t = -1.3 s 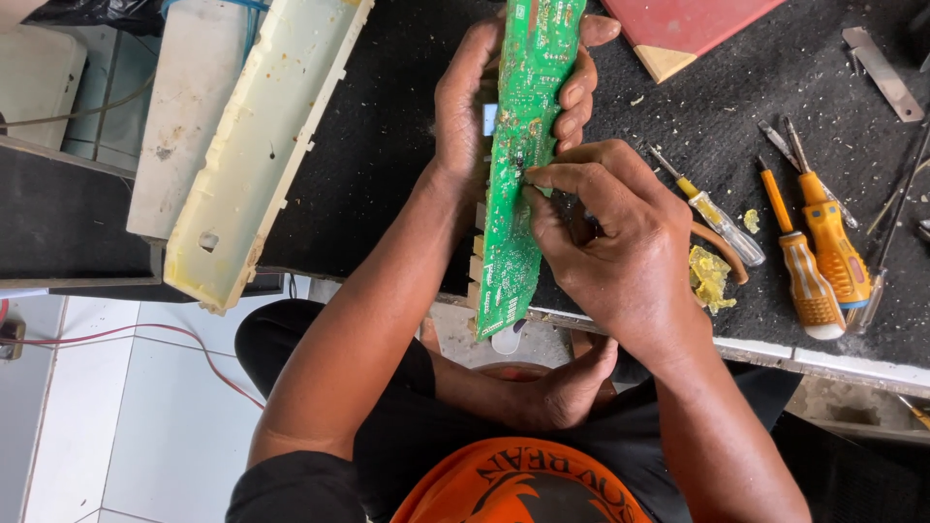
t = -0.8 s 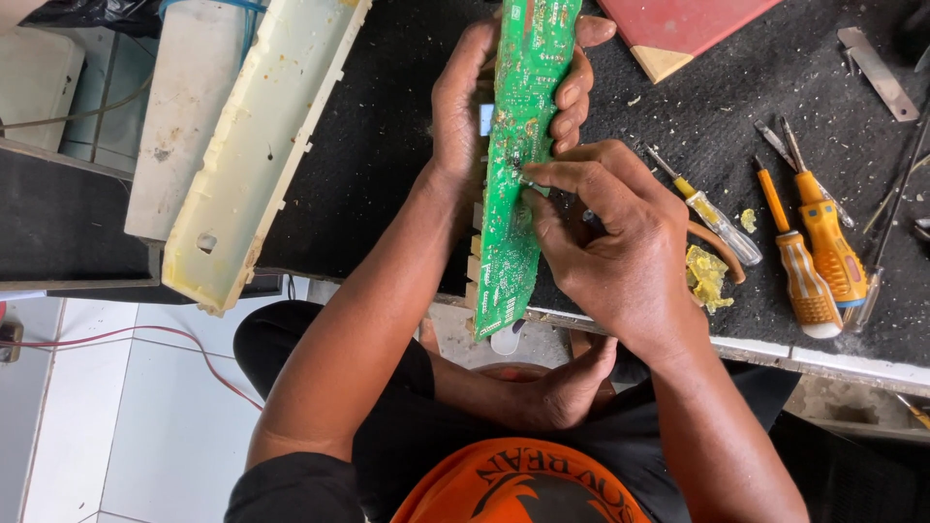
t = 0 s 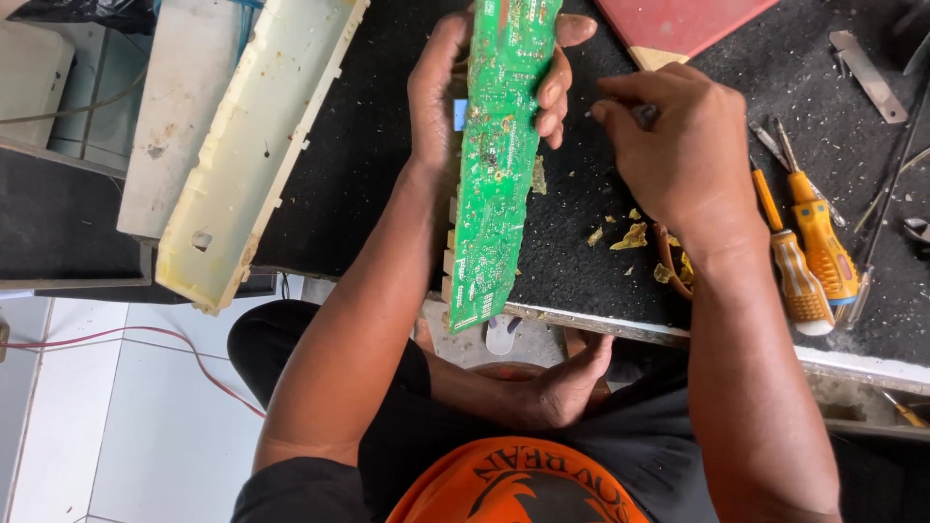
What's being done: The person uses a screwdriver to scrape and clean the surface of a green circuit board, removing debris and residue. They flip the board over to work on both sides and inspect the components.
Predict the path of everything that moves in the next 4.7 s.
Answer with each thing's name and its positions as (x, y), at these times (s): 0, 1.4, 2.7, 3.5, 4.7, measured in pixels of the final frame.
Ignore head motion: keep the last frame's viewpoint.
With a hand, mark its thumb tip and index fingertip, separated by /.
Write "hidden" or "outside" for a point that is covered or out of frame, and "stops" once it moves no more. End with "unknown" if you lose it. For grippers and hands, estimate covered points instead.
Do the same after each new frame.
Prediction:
screwdriver with clear purple handle: (648, 115) (626, 169) (610, 169) (617, 156) (625, 161)
left hand: (472, 13)/(591, 32) (491, 5)/(596, 28) (500, 4)/(578, 53) (490, 5)/(575, 52) (493, 11)/(582, 56)
right hand: (600, 108)/(600, 84) (650, 183)/(706, 177) (641, 205)/(721, 120) (665, 165)/(726, 99) (677, 167)/(744, 95)

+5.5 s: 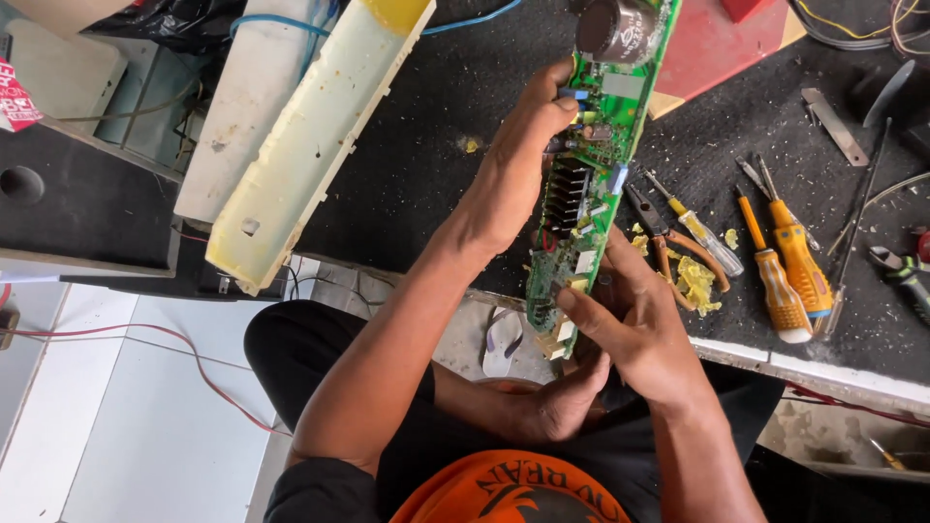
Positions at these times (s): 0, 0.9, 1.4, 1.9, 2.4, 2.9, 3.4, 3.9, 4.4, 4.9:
green circuit board: (599, 153) (605, 154) (537, 164) (535, 171) (540, 173) (549, 176) (553, 168) stops
screwdriver with clear purple handle: hidden hidden hidden hidden hidden (668, 341) (670, 273) (629, 232) stops
black finned heatsink: (565, 196) (557, 224) hidden hidden hidden hidden hidden hidden hidden hidden
left hand: (563, 105)/(587, 61) (612, 279)/(553, 188) (557, 273)/(543, 220) (554, 266)/(545, 230) (546, 269)/(531, 246) (543, 263)/(527, 251) (554, 226)/(547, 214) stops
right hand: (558, 291)/(558, 215) (528, 342)/(582, 231) (535, 319)/(616, 263) (528, 324)/(600, 274) (515, 324)/(588, 271) (639, 325)/(642, 297) (687, 290)/(737, 262) (648, 244)/(691, 232) (656, 239)/(691, 225) (652, 238)/(690, 229)

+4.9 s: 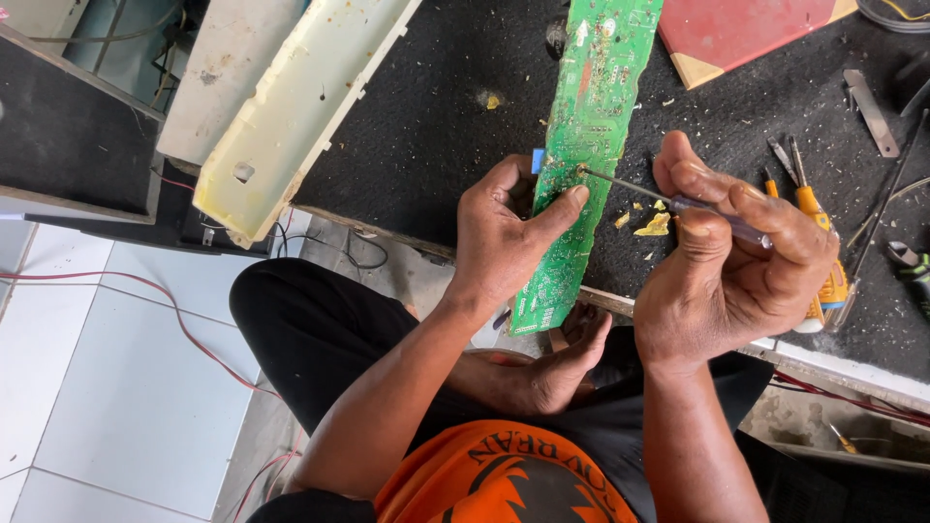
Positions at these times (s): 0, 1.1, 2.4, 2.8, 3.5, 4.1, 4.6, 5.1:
screwdriver with clear purple handle: (683, 205) (668, 210) (680, 205) (676, 206) (678, 213) (738, 232) hidden hidden
right hand: (708, 214)/(749, 207) (688, 227)/(765, 194) (687, 249)/(770, 172) (711, 235)/(758, 183) (686, 236)/(735, 200) (714, 177)/(675, 164) (587, 168)/(590, 168) (604, 172)/(581, 166)

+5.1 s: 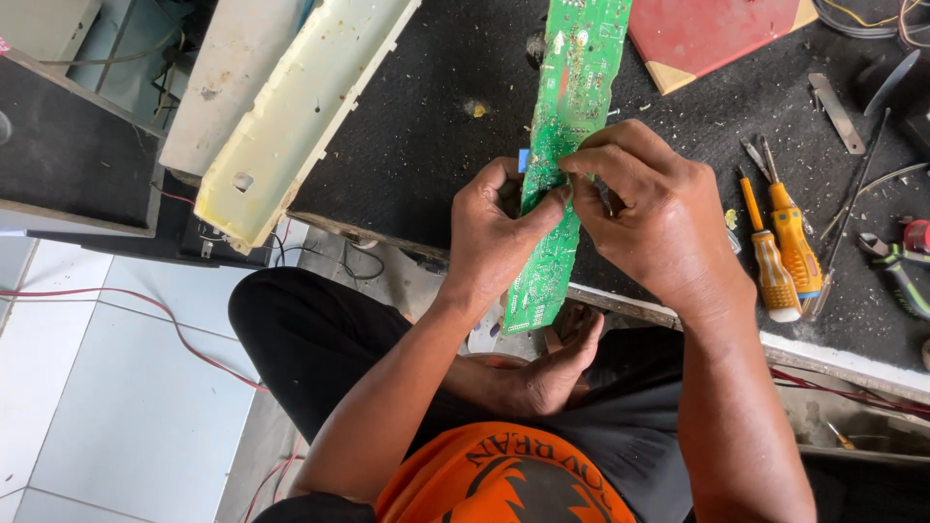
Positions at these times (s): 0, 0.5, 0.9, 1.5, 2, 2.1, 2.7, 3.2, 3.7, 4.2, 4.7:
green circuit board: (567, 131) (568, 128) (569, 123) (567, 124) (566, 122) (567, 120) (565, 122) (560, 132) (550, 130) (615, 131) (732, 214)
black finned heatsink: hidden hidden hidden hidden hidden hidden hidden hidden hidden (561, 203) (628, 238)
left hand: (566, 194)/(558, 182) (566, 195)/(557, 183) (567, 191)/(556, 181) (565, 192)/(556, 180) (563, 191)/(557, 176) (563, 192)/(555, 180) (565, 191)/(553, 183) (566, 189)/(555, 185) (557, 182)/(546, 173) (594, 207)/(569, 182) (629, 280)/(637, 209)
right hand: (584, 171)/(562, 165) (570, 170)/(565, 167) (579, 173)/(557, 162) (572, 175)/(554, 170) (569, 167)/(557, 163) (568, 171)/(557, 170) (585, 170)/(560, 162) (569, 164)/(567, 161) (627, 135)/(613, 122) (579, 239)/(638, 116) (661, 295)/(652, 157)

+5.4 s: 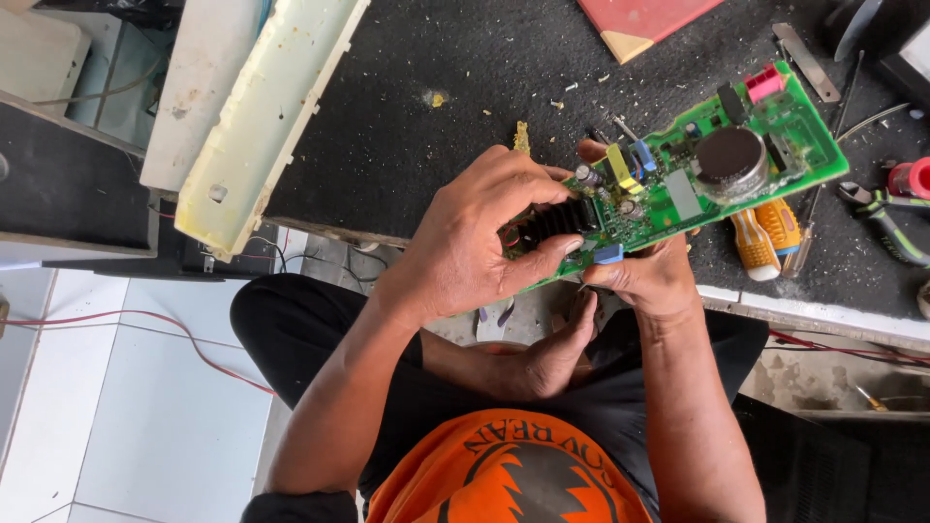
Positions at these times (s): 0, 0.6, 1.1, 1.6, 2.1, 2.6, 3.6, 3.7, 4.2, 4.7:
green circuit board: (654, 196) (669, 188) (668, 189) (668, 188) (662, 197) (685, 247) (670, 222) (661, 222) (644, 214) (644, 201)
black finned heatsink: (559, 222) (559, 213) (558, 216) (556, 217) (554, 219) (585, 277) (563, 258) (560, 256) (556, 244) (547, 237)
left hand: (574, 238)/(566, 201) (573, 232)/(568, 195) (569, 237)/(566, 196) (565, 239)/(557, 197) (555, 246)/(551, 199) (576, 312)/(551, 234) (533, 285)/(522, 247) (530, 283)/(523, 245) (517, 273)/(519, 241) (533, 274)/(519, 201)
right hand: (590, 277)/(594, 150) (594, 271)/(595, 144) (593, 270)/(598, 144) (595, 269)/(598, 141) (589, 278)/(590, 144) (630, 330)/(624, 190) (637, 167)/(572, 177) (616, 287)/(620, 174) (597, 289)/(591, 163) (578, 282)/(571, 159)

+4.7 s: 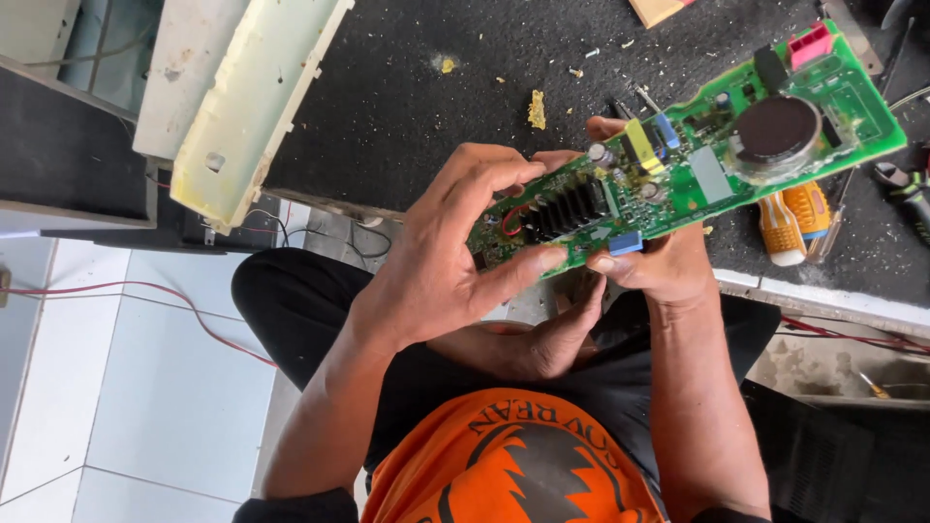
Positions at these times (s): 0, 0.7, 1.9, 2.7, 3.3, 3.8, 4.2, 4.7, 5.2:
green circuit board: (676, 174) (666, 180) (646, 185) (637, 193) (651, 189) (661, 184) (670, 183) (675, 185) (680, 187)
black finned heatsink: (567, 212) (572, 224) (540, 220) (520, 227) (518, 230) (506, 230) (504, 230) (509, 239) (515, 258)
left hand: (552, 251)/(538, 172) (578, 278)/(564, 197) (534, 262)/(541, 209) (511, 261)/(520, 226) (515, 264)/(523, 222) (505, 263)/(517, 215) (504, 263)/(516, 212) (510, 272)/(521, 232) (520, 285)/(529, 223)
right hand: (598, 262)/(593, 128) (614, 270)/(582, 133) (598, 274)/(570, 136) (592, 282)/(561, 148) (600, 276)/(569, 137) (613, 270)/(572, 131) (627, 268)/(577, 134) (632, 271)/(581, 148) (631, 277)/(582, 152)

